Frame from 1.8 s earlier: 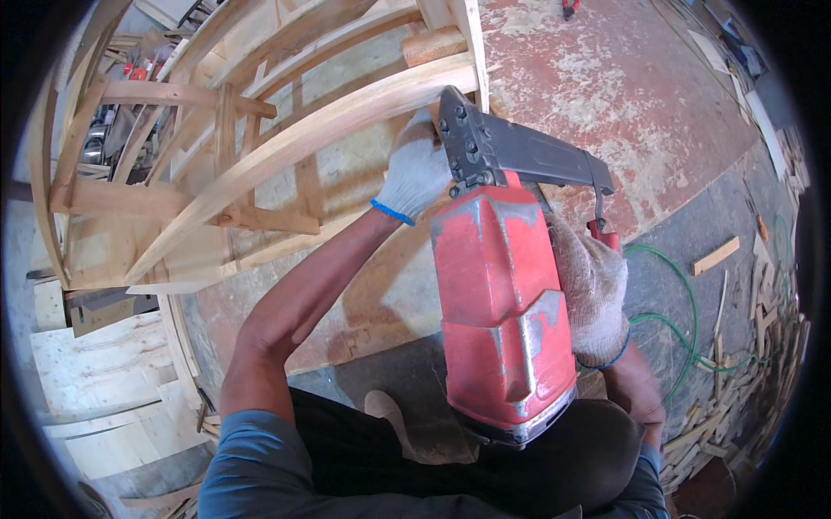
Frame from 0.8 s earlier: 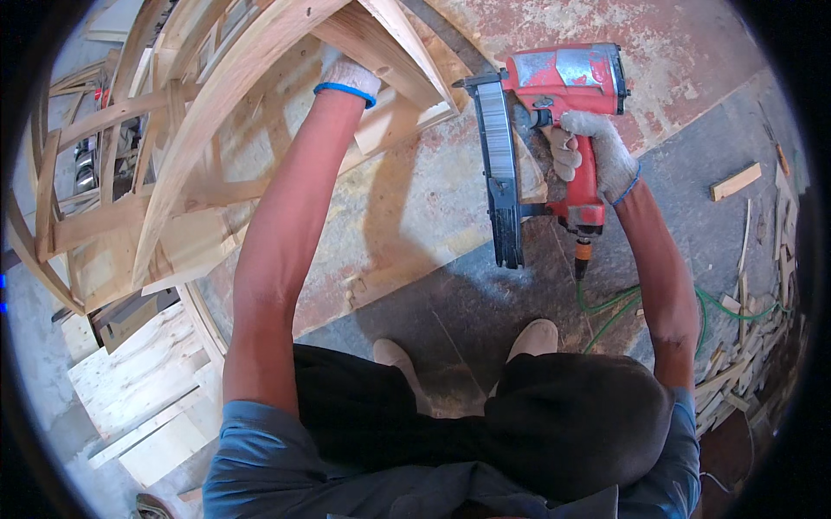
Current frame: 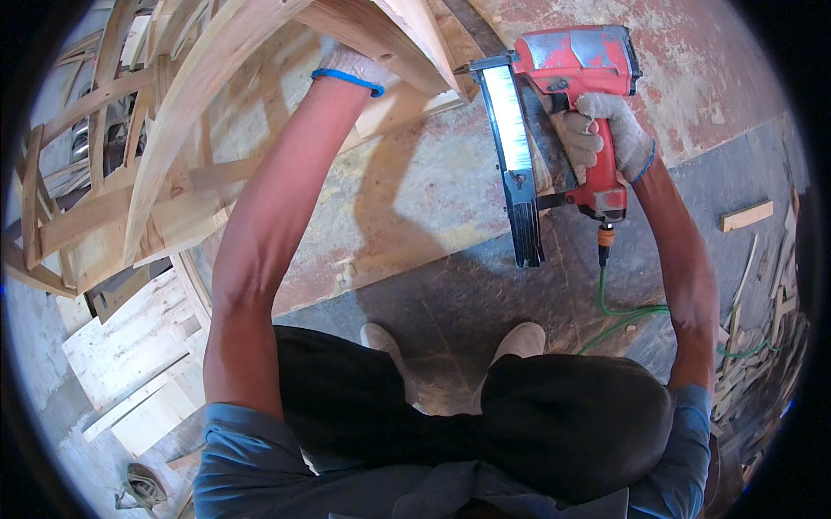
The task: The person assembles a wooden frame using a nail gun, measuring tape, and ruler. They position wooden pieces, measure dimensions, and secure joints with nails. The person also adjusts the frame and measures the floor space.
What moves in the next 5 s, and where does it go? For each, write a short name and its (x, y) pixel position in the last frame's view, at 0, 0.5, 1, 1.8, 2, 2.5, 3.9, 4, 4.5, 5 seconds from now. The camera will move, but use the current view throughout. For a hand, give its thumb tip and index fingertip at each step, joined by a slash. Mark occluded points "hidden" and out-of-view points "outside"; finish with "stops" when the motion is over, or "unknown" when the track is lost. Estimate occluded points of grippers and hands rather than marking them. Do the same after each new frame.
red pneumatic nail gun: (566, 119) (537, 112) (502, 104) (527, 79) (518, 73) (465, 45) (639, 227) (639, 234) (635, 229) (631, 226)
left hand: outside outside outside outside outside outside (303, 29)/outside (301, 33)/(349, 29) (383, 44)/(361, 70) (439, 85)/(431, 74)
right hand: (582, 101)/(597, 124) (600, 94)/(570, 104) (611, 85)/(563, 80) (630, 79)/(575, 71) (634, 71)/(572, 60) (642, 56)/(576, 50) (653, 200)/(646, 217) (649, 217)/(640, 217) (637, 232)/(637, 224) (635, 235)/(633, 232)

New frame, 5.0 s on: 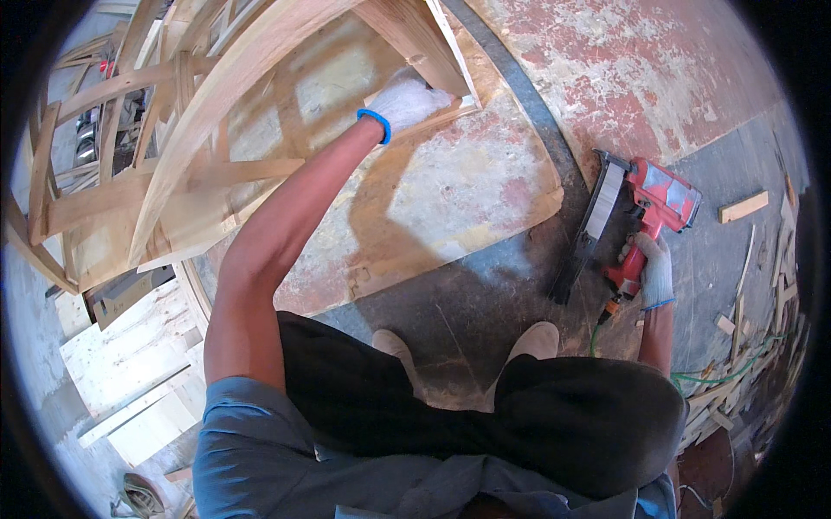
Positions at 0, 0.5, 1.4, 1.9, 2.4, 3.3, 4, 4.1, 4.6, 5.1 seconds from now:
large wooden furniture frame: (221, 117) (221, 117) (190, 100) (167, 97) (178, 97) (198, 93) (212, 121) (216, 120) (219, 136) (239, 156)
left hand: (453, 94)/(444, 84) (472, 92)/(467, 99) (153, 193)/(149, 178) (163, 149)/(187, 161) (156, 147)/(184, 156) (177, 154)/(192, 161) (163, 174)/(178, 182) (161, 176)/(171, 177) (171, 181)/(169, 175) (171, 210)/(171, 210)
right hand: (638, 234)/(635, 232) (669, 208)/(676, 181) outside outside outside outside outside outside (291, 1)/outside (243, 122)/(294, 98)

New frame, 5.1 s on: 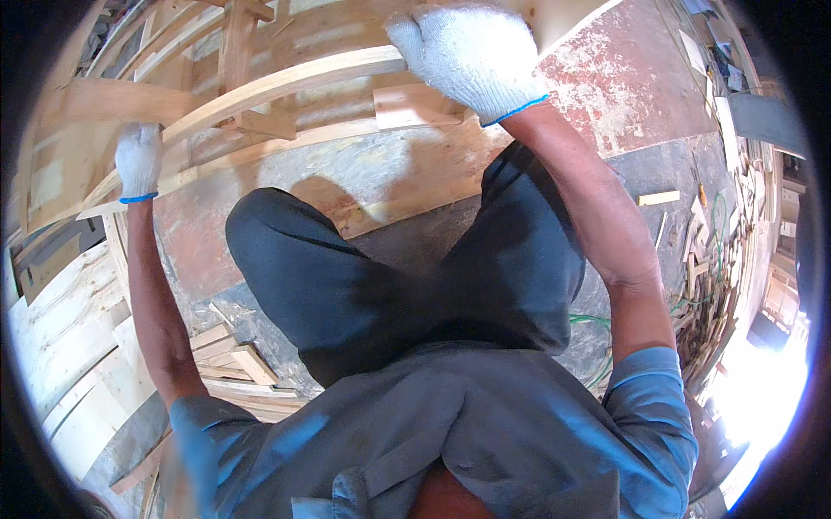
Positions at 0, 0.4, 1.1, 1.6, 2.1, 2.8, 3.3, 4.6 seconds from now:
large wooden furniture frame: (273, 78) (270, 57) (216, 26) (227, 25) (233, 20) (249, 11) (234, 36) outside
left hand: (153, 130)/(150, 133) (171, 117)/(169, 132) (177, 87)/(183, 96) (174, 90)/(182, 99) (169, 101)/(175, 114) (147, 123)/(148, 133) (145, 139)/(143, 143) (184, 131)/(178, 138)
right hand: (394, 35)/(421, 39) (422, 32)/(448, 43) (443, 18)/(467, 24) (436, 22)/(460, 28) (424, 27)/(447, 31) (411, 30)/(413, 29) (563, 214)/(569, 223) unknown

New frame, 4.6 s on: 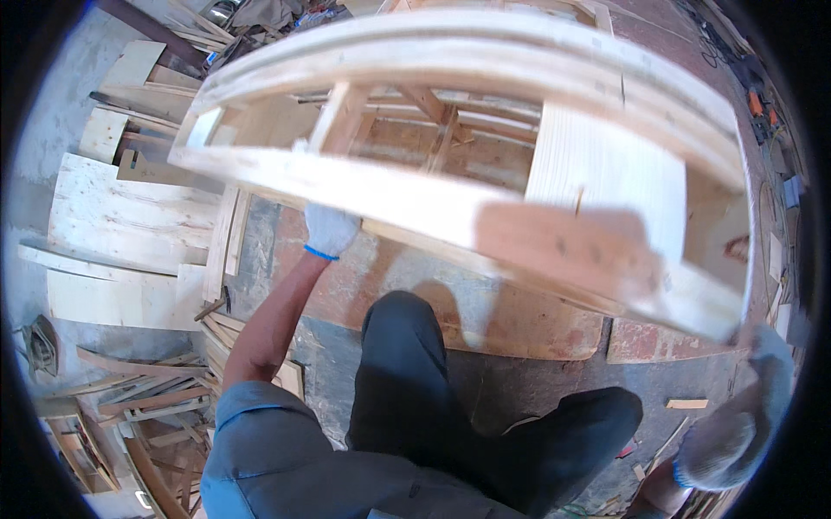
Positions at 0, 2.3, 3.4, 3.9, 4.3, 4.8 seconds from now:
large wooden furniture frame: (454, 162) (576, 68) (531, 116) (584, 169) (551, 174) (540, 162)
left hand: (356, 203)/(347, 202) (287, 204)/(318, 197) (396, 131)/(392, 146) (376, 182)/(373, 181) (396, 180)/(394, 194) (415, 168)/(402, 206)
right hand: (736, 369)/(748, 325) (767, 204)/(748, 204) (673, 258)/(646, 278) (679, 279)/(664, 291) (692, 290)/(665, 305) (704, 320)/(728, 314)

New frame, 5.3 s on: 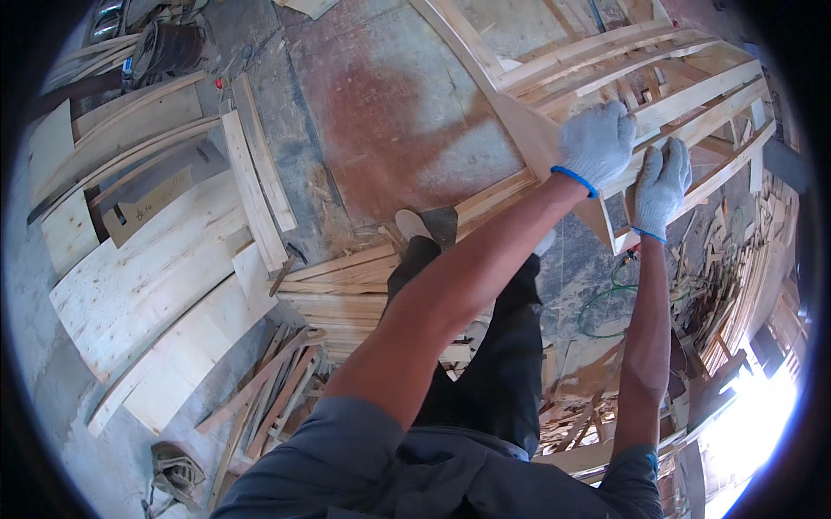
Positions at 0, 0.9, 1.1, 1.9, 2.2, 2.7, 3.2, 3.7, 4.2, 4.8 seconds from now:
large wooden furniture frame: (610, 91) (585, 74) (564, 63) (533, 33) (540, 52) (568, 31) (617, 41) (582, 22) outside outside
left hand: (620, 125)/(612, 123) (381, 185)/(382, 191) (395, 142)/(389, 144) (438, 16)/(431, 15) (429, 14)/(416, 14) (437, 36)/(419, 40) (485, 17)/(460, 18) (518, 12)/(486, 16) outside/(409, 5) (388, 8)/(364, 37)
right hand: (655, 151)/(671, 141) (659, 167)/(672, 155) (658, 182)/(670, 170) (472, 58)/(475, 66) (463, 59)/(469, 72) (524, 91)/(537, 101) (613, 114)/(634, 131) (627, 124)/(635, 138) (610, 50)/(617, 62) outside

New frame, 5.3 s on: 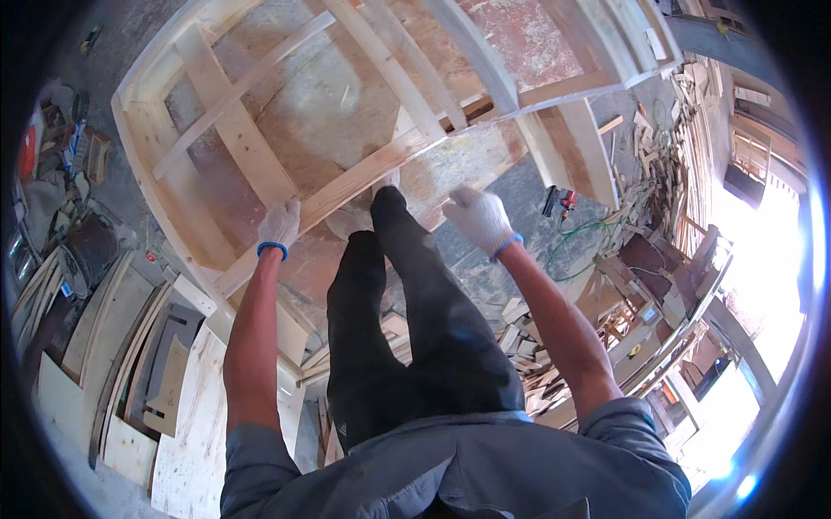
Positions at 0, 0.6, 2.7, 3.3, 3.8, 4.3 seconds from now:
large wooden furniture frame: (377, 97) (372, 128) (386, 131) (384, 135) (382, 139) (346, 134)
left hand: (296, 198)/(289, 213) (305, 260)/(314, 265) (289, 201)/(281, 200) (329, 293)/(324, 298) (407, 336)/(407, 336) (410, 335)/(417, 340)
right hand: (445, 206)/(451, 197) (463, 251)/(463, 247) unknown

